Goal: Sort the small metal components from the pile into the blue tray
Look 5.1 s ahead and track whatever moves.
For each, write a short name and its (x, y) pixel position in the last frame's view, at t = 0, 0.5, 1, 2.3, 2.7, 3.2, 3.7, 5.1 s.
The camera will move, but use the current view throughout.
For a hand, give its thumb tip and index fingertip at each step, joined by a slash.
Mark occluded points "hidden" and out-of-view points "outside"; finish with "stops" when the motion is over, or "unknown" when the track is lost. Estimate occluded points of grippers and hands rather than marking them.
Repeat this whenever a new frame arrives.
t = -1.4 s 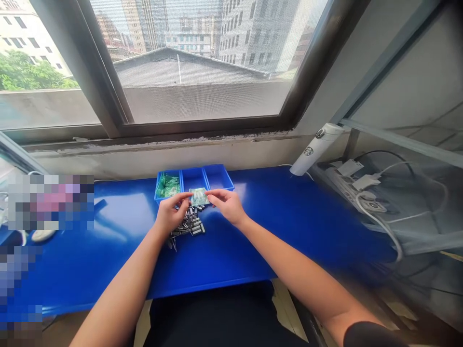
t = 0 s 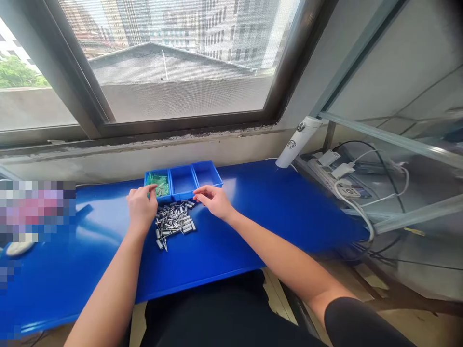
small clear bag of green parts: hidden (220, 206) (219, 204) (192, 203) (189, 200) (187, 196) stops
left hand: (153, 189)/(156, 187) (158, 191)/(159, 191) (161, 192)/(162, 195) (189, 207)/(190, 202) (182, 201)/(183, 200) stops
right hand: (195, 196)/(193, 195) (208, 182)/(206, 183) (221, 213)/(215, 198) (193, 202)/(196, 202) (194, 197)/(196, 196) (195, 195)/(194, 194) (194, 196)/(194, 191) (197, 193)/(194, 193)

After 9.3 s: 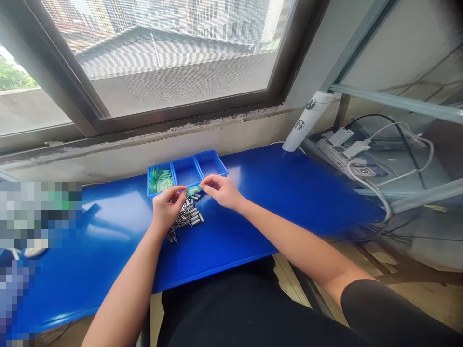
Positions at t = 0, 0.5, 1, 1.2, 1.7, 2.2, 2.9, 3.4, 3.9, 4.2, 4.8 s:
small clear bag of green parts: (193, 191) (192, 187) (193, 185) (194, 190) (198, 196) (195, 196) (195, 196) (190, 182) (163, 171) (164, 178) (167, 179)
left hand: (186, 193)/(187, 190) (183, 195)/(186, 192) (186, 195)/(187, 194) (188, 196)/(185, 190) (190, 196)/(191, 189) (189, 197)/(189, 198) (189, 196)/(189, 195) (188, 193)/(185, 189) (160, 169)/(158, 168) (159, 172)/(159, 172) (161, 175)/(163, 178)

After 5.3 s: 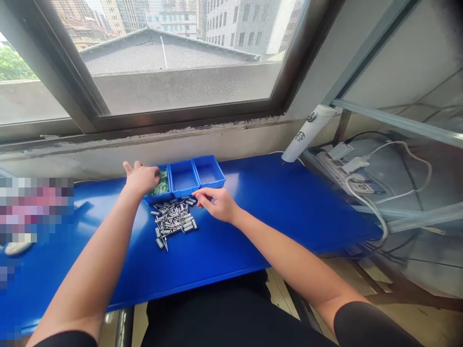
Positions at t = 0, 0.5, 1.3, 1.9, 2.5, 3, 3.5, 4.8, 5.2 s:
small silver metal cylinder: hidden hidden hidden hidden (166, 241) (166, 241) (166, 241) (182, 202) (182, 197)
left hand: (158, 177)/(159, 175) (159, 178)/(161, 178) (184, 203)/(188, 202) (149, 187)/(153, 185) (156, 189)/(159, 187) (147, 187)/(152, 186) (152, 189)/(156, 187) (160, 192)/(163, 190) (182, 202)/(183, 195)
right hand: (197, 197)/(192, 197) (193, 206)/(188, 202) (202, 220)/(192, 219) (160, 259)/(150, 245) (182, 228)/(180, 226) (183, 224)/(179, 222) (177, 252)/(172, 249) (186, 204)/(183, 203) (186, 199)/(186, 195)

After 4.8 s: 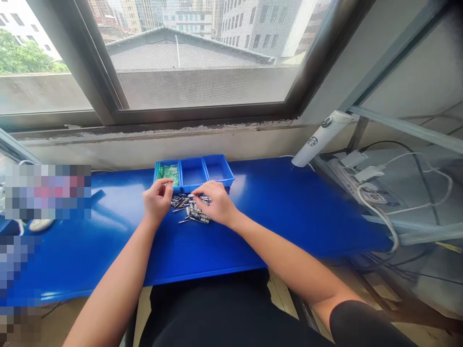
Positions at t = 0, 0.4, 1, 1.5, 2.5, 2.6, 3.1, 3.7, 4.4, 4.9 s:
left hand: (170, 185)/(173, 183) (191, 196)/(192, 190) (191, 196)/(193, 191) (191, 195)/(192, 187) (192, 195)/(193, 191) (191, 195)/(193, 192) (191, 195)/(192, 191) stops
right hand: (194, 198)/(192, 197) (195, 194)/(195, 190) stops

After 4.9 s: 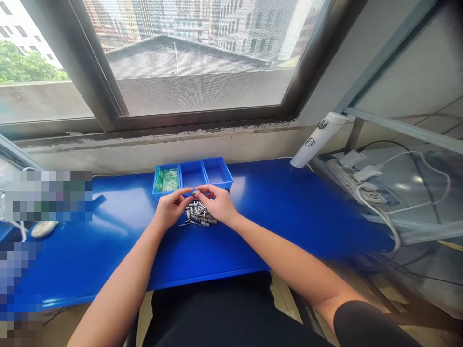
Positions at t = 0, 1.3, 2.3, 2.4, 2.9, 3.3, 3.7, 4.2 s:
small silver metal cylinder: (195, 193) (194, 193) (196, 197) (198, 188) (193, 173) stops
left hand: (192, 198)/(192, 191) (191, 198)/(193, 192) (188, 195)/(190, 199) stops
right hand: (196, 194)/(194, 190) (196, 194)/(193, 192) (195, 194)/(197, 193) (197, 192)/(198, 187) (200, 195)/(194, 196) (196, 206)/(190, 206) (201, 204)/(191, 205) (200, 199)/(192, 199)

